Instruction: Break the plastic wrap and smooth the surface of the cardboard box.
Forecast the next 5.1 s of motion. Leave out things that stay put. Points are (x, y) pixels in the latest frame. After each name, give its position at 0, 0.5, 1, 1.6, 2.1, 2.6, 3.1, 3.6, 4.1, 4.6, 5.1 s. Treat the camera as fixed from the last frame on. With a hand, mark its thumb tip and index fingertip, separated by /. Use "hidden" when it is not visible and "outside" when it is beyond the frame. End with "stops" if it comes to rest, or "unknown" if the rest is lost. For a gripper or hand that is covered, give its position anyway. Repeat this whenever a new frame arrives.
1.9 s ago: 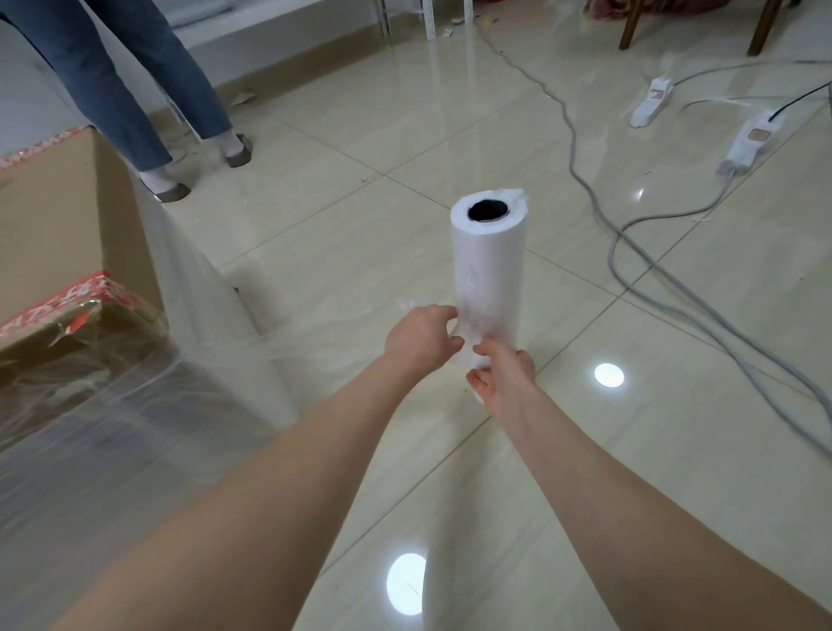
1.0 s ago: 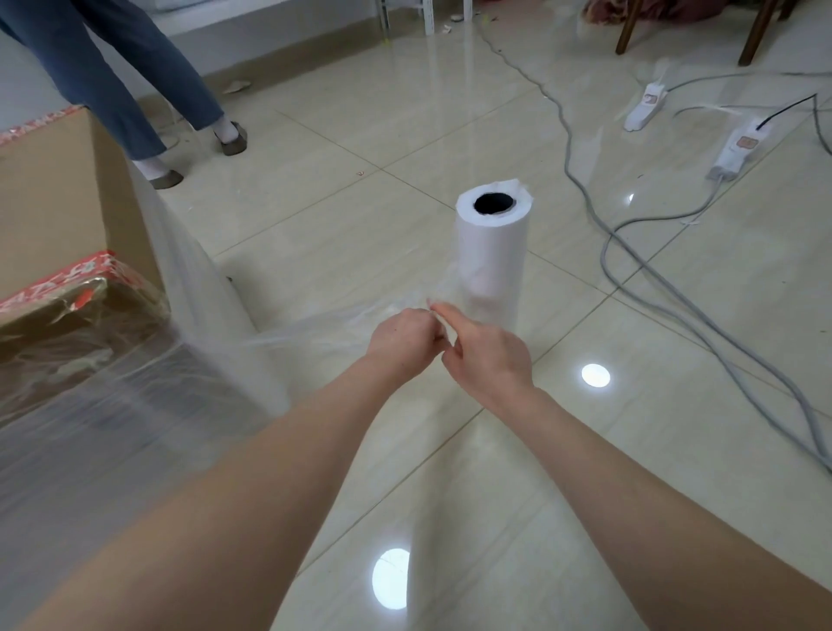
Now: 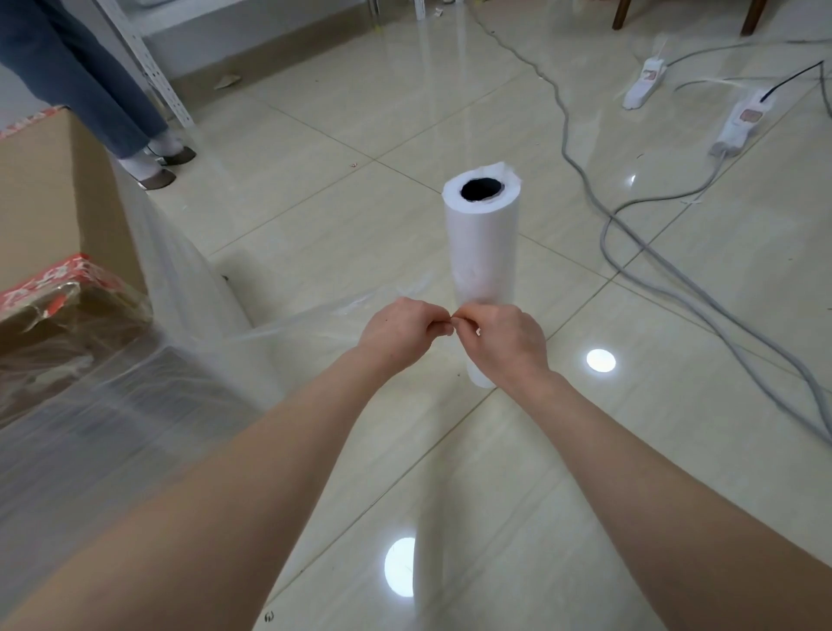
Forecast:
sheet of clear plastic film: (318, 328) (302, 329) (303, 342) (318, 341) (286, 350) (290, 348) (289, 350) (283, 347) (321, 328) (322, 329) (311, 337)
left hand: (449, 319)/(442, 332) (429, 311)/(429, 322) (440, 332)/(434, 335) (457, 333)/(452, 326) (398, 315)/(397, 322) (423, 335)/(418, 333) (415, 338)/(416, 344) (416, 345)/(419, 353) (451, 363)/(446, 336) (439, 346)/(440, 354) (428, 350)/(428, 357)
right hand: (460, 313)/(456, 324) (477, 308)/(477, 319) (467, 329)/(458, 308) (463, 325)/(461, 333) (476, 332)/(476, 345) (444, 375)/(435, 345) (464, 357)/(479, 362) (459, 348)/(450, 347) (459, 345)/(452, 345) (464, 344)/(455, 349) (462, 354)/(456, 356)

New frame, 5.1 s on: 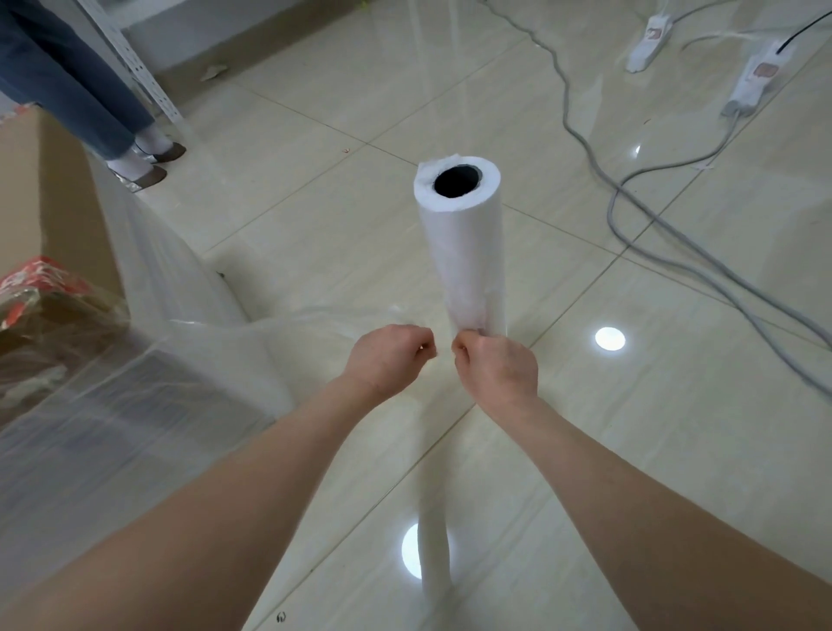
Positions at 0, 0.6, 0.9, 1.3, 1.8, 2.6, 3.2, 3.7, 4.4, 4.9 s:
roll of plastic stretch wrap: (467, 263) (467, 263) (467, 263) (467, 263) (467, 263) (465, 266) (470, 232) stops
sheet of clear plastic film: (306, 332) (273, 351) (262, 355) (295, 272) (285, 297) (302, 332) (310, 340) (297, 333) (291, 355) (296, 352)
left hand: (429, 340)/(430, 347) (408, 321)/(403, 317) (349, 277)/(327, 266) (222, 126)/(203, 105) (424, 343)/(434, 324) (470, 356)/(462, 345) (471, 326)/(461, 310) (442, 336)/(440, 349) (440, 351)/(448, 356) (448, 352)/(438, 334)
right hand: (465, 342)/(459, 344) (464, 348)/(463, 344) (460, 353)/(460, 345) (466, 358)/(456, 346) (471, 352)/(466, 344) (471, 351)/(508, 308) (476, 319)/(504, 288) (475, 332)/(445, 315) (474, 319)/(472, 328) (469, 330)/(458, 309)

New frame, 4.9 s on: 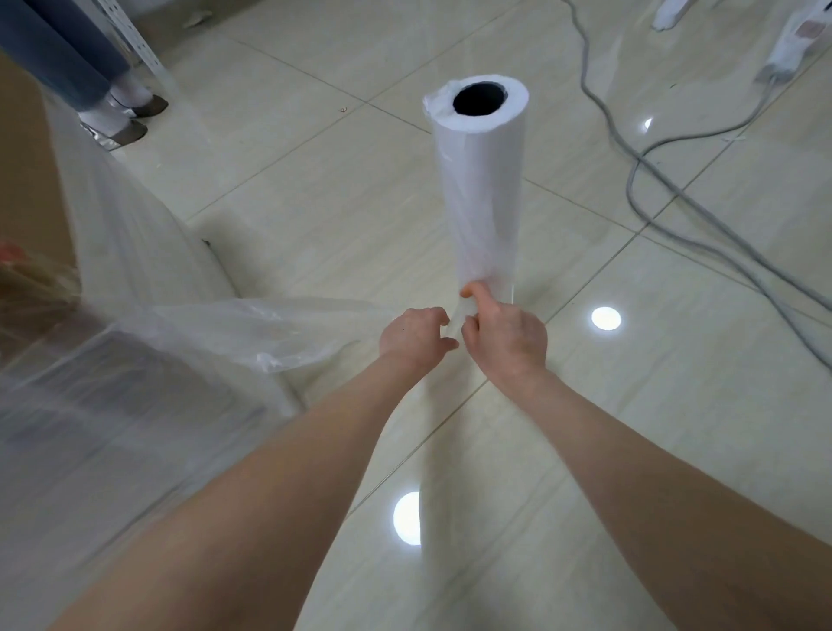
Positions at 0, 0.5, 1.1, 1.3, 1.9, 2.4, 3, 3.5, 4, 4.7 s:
sheet of clear plastic film: (286, 332) (273, 325) (261, 322) (260, 324) (288, 337) (274, 337) (267, 341) (269, 348) (281, 349) (261, 344)
left hand: (452, 334)/(441, 315) (443, 316)/(444, 328) (437, 338)/(431, 331) (433, 325)/(437, 331) (456, 346)/(453, 327) (436, 320)/(444, 333) (421, 333)/(429, 346) (427, 328)/(432, 328) (445, 330)/(446, 339) (437, 292)/(444, 301)
right hand: (477, 312)/(465, 288) (471, 318)/(460, 321) (457, 326)/(456, 302) (468, 341)/(443, 315) (467, 326)/(464, 334) (472, 326)/(467, 331) (462, 336)/(463, 329) (465, 330)/(459, 334) (466, 332)/(461, 336) (478, 338)/(470, 345)

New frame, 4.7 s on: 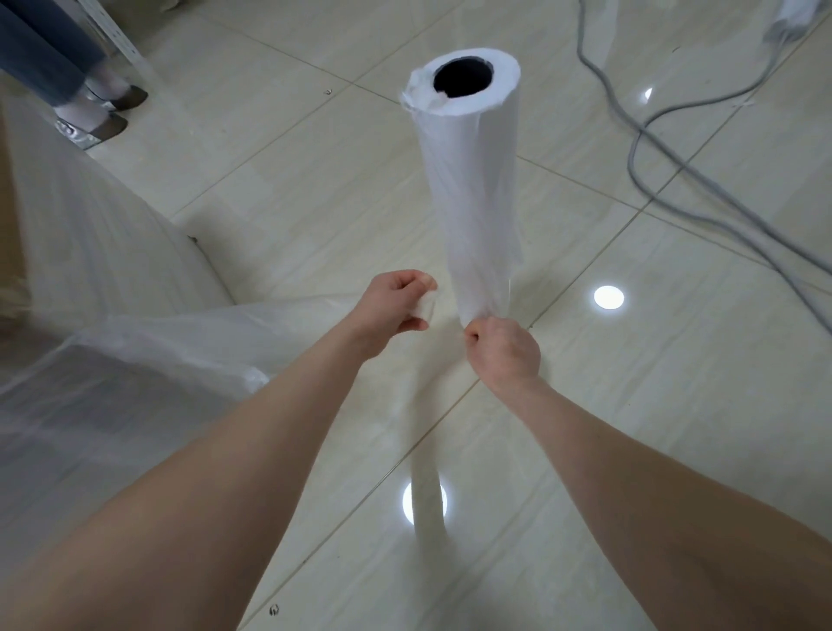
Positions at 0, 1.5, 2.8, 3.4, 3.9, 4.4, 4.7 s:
roll of plastic stretch wrap: (472, 195) (485, 204) (495, 219) (489, 154) (445, 116) (438, 132) (438, 132)
left hand: (429, 282)/(437, 292) (412, 163)/(422, 165) (465, 78)/(481, 85) outside outside outside (266, 130)/(225, 138)
right hand: (475, 329)/(467, 336) (536, 220)/(507, 233) (537, 78)/(514, 107) outside/(477, 1) outside outside (257, 82)/(228, 99)

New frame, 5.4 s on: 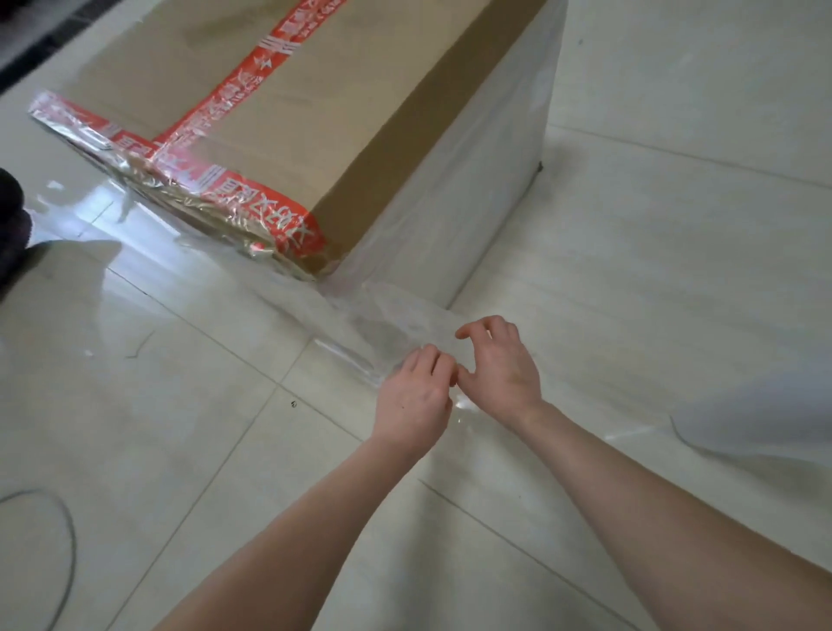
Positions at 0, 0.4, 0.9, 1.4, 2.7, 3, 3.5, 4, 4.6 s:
sheet of clear plastic film: (390, 332) (384, 306) (451, 334) (475, 312) (452, 271) (455, 281) (462, 262) (461, 277) (456, 259)
left hand: (430, 395)/(443, 386) (435, 358)/(446, 348) (435, 338)/(446, 275) (524, 205)/(507, 209) (558, 240)/(600, 191) (554, 233)/(549, 218) (585, 177)/(580, 176) (566, 257)/(594, 203) (535, 169)/(521, 161)
right hand: (453, 359)/(459, 327) (440, 331)/(442, 327) (491, 309)/(498, 317) (532, 245)/(534, 254) (568, 226)/(560, 230) (581, 244)/(565, 250) (587, 240)/(571, 244) (593, 232)/(580, 230) (587, 287)/(586, 294)

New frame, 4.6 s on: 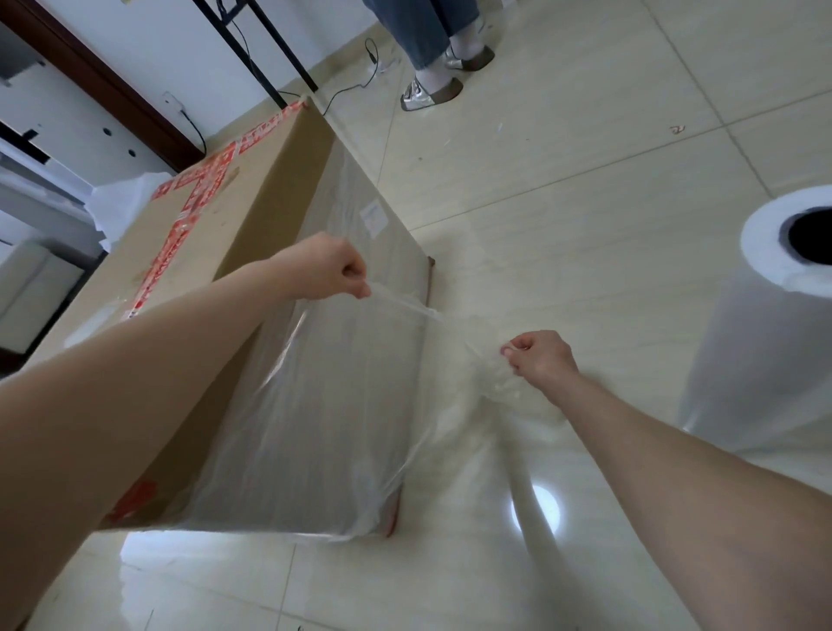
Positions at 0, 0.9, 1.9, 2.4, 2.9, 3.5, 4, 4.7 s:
sheet of clear plastic film: (358, 397) (359, 389) (349, 389) (350, 416) (343, 420) (345, 430) (348, 416) (333, 398)
left hand: (368, 290)/(351, 292) (358, 274)/(345, 269) (324, 257)/(326, 262) (360, 316)/(367, 317) (352, 320)/(350, 316) (359, 324)/(355, 324) (348, 307)/(344, 311) (352, 289)/(351, 276)
right hand: (500, 350)/(501, 358) (515, 292)/(512, 292) (452, 303)/(469, 292) (433, 369)/(432, 374) (395, 467)/(404, 465) (387, 513)/(388, 517) (432, 416)/(435, 409) (381, 299)/(382, 304)

